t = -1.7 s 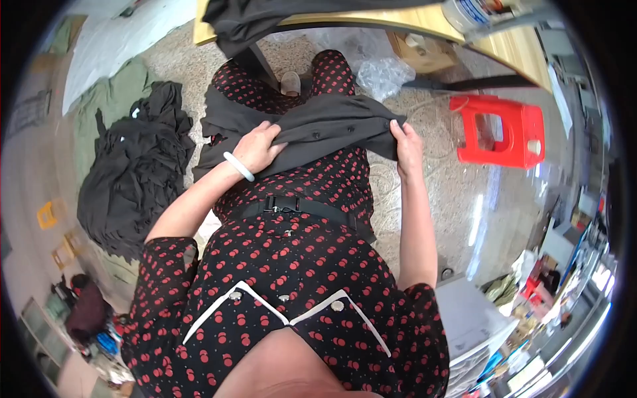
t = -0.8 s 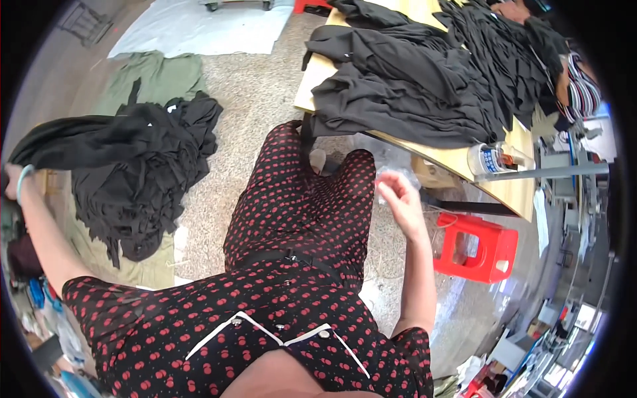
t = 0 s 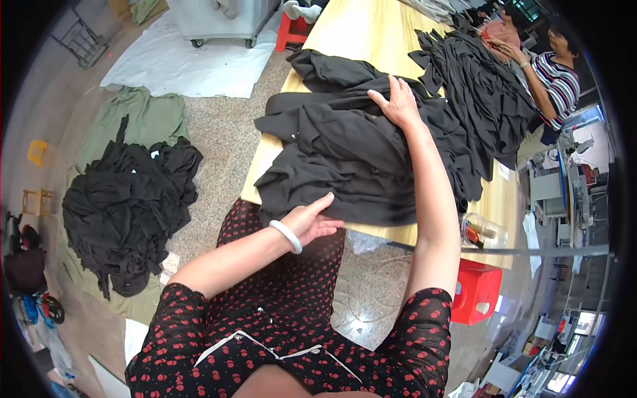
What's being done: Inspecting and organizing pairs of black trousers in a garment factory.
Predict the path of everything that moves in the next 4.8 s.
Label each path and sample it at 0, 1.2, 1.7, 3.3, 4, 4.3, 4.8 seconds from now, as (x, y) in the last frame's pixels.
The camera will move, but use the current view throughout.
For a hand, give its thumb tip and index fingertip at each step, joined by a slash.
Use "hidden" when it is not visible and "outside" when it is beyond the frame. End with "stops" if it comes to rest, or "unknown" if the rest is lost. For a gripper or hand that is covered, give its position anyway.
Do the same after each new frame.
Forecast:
bundle of black garments: (358, 149) (158, 176) (199, 313) (274, 313) (261, 339) stops
black buttoned garment: hidden hidden hidden (308, 287) (286, 295) (276, 297) (282, 303)
left hand: (327, 195)/(338, 204) (202, 163)/(192, 139) (279, 323)/(308, 278) (300, 307)/(306, 289) (304, 276)/(308, 273) (291, 279)/(290, 270) (313, 294)/(302, 288)
right hand: (370, 93)/(393, 76) (147, 137)/(188, 84) (204, 332)/(201, 304) (355, 312)/(364, 295) (325, 293)/(329, 282) (311, 315)/(313, 309) (310, 315)/(311, 309)

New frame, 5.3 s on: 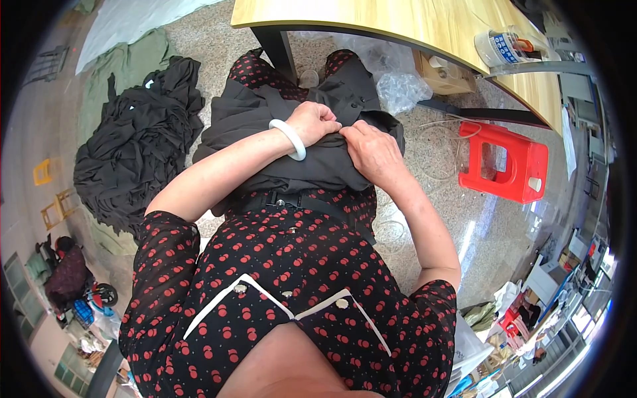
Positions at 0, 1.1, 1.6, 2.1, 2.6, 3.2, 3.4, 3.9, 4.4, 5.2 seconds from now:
left hand: (338, 127)/(330, 128) (341, 123)/(335, 126) (334, 122)/(332, 117) (335, 97)/(338, 93) (302, 130)/(305, 124) (342, 112)/(336, 109) (340, 115)/(333, 116) (342, 112)/(338, 113) (350, 111)/(344, 113) (349, 113)/(344, 115)
right hand: (353, 140)/(349, 134) (353, 132)/(350, 125) (346, 124)/(348, 123) (355, 104)/(352, 96) (337, 135)/(342, 127) (356, 133)/(351, 125) (355, 131)/(353, 123) (352, 127)/(351, 118) (359, 123)/(358, 114) (361, 125)/(361, 117)

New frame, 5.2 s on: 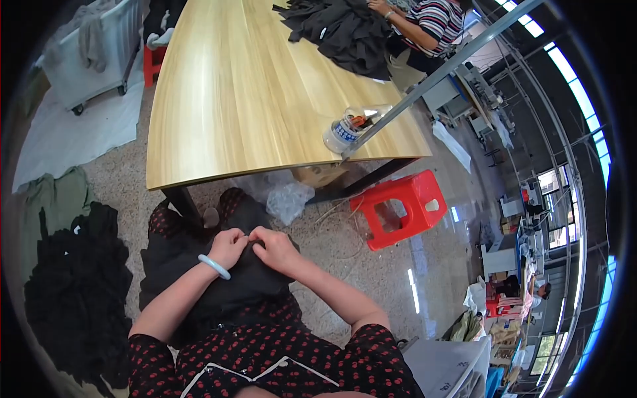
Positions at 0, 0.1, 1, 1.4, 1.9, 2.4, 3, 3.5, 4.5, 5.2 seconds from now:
left hand: (245, 238)/(242, 241) (245, 239)/(242, 241) (243, 247)/(241, 244) (232, 243)/(232, 238) (228, 249)/(226, 244) (230, 242)/(215, 258) (240, 237)/(240, 238) (247, 238)/(241, 246) (242, 217)/(240, 226) (245, 228)/(237, 237)
right hand: (256, 245)/(254, 239) (256, 245)/(254, 238) (253, 247)/(255, 245) (245, 241)/(241, 237) (242, 247)/(243, 242) (258, 259)/(255, 254) (261, 240)/(258, 236) (258, 237)/(256, 235) (258, 229)/(255, 227) (253, 236)/(249, 228)

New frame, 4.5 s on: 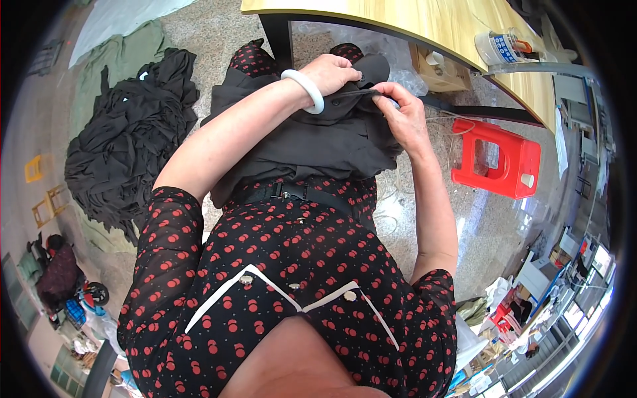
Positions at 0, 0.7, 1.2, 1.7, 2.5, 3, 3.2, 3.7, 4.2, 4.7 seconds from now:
black buttoned garment: (314, 127) (315, 134) (305, 136) (267, 121) (310, 134) (237, 41) (180, 65) (103, 121) hidden hidden
black buttoned garment: hidden hidden hidden hidden hidden (309, 132) (296, 129) (321, 123) (334, 93) (304, 118)
left hand: (360, 77)/(353, 87) (359, 91)/(345, 97) (357, 94)/(348, 93) (363, 108)/(356, 107) (352, 107)/(352, 107) (166, 16)/(172, 18) unknown
right hand: (377, 98)/(373, 94) (367, 103)/(365, 92) (368, 102)/(365, 93) (372, 110)/(368, 103) (363, 111)/(363, 103) (375, 102)/(378, 91) (368, 110)/(372, 100) (412, 93)/(411, 90) (486, 52)/(479, 42) (451, 126)/(446, 119)

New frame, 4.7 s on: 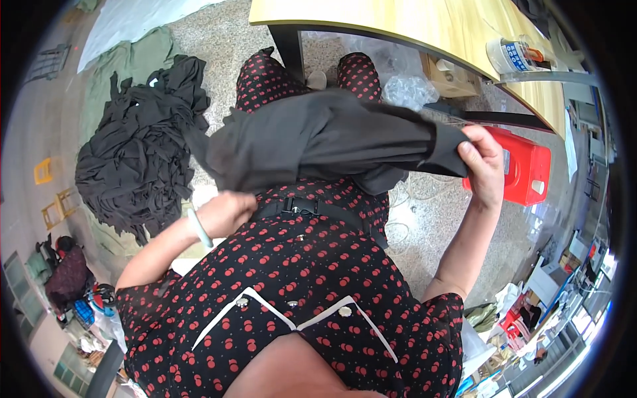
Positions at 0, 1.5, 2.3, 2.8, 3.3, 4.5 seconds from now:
black buttoned garment: (318, 134) (300, 154) (322, 163) (327, 165) (332, 165) (335, 167)
left hand: (244, 212)/(250, 205) (261, 181)/(251, 172) (361, 143)/(336, 140) (353, 137)/(342, 145) (359, 140)/(347, 143) (355, 139)/(349, 144)
right hand: (464, 145)/(459, 137) (354, 130)/(345, 114) (359, 167)/(363, 161) (351, 169)/(357, 166) (371, 156)/(370, 151) (369, 149)/(367, 141)

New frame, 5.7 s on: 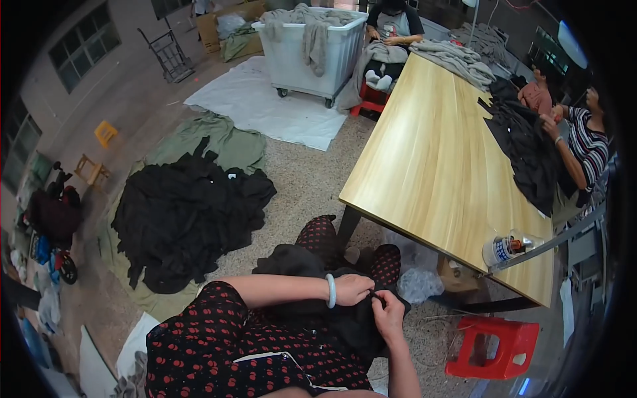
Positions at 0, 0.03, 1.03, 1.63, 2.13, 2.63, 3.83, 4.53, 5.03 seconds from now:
black buttoned garment: (333, 308) (333, 309) (330, 312) (337, 292) (337, 285) (337, 285) (344, 312) (349, 310) (342, 290)
left hand: (368, 293)/(369, 289) (368, 293)/(369, 290) (375, 298)/(369, 297) (371, 300)/(370, 301) (376, 307)/(371, 304) (374, 307)/(371, 303) (383, 295)/(362, 303) (382, 317)/(380, 311) (386, 307)/(384, 305)
right hand: (376, 298)/(377, 294) (376, 298)/(378, 294) (377, 313)/(375, 308) (374, 307)/(375, 303) (380, 308)/(378, 304) (378, 307)/(379, 305) (377, 331)/(384, 328) (391, 325)/(392, 320) (396, 314)/(395, 310)

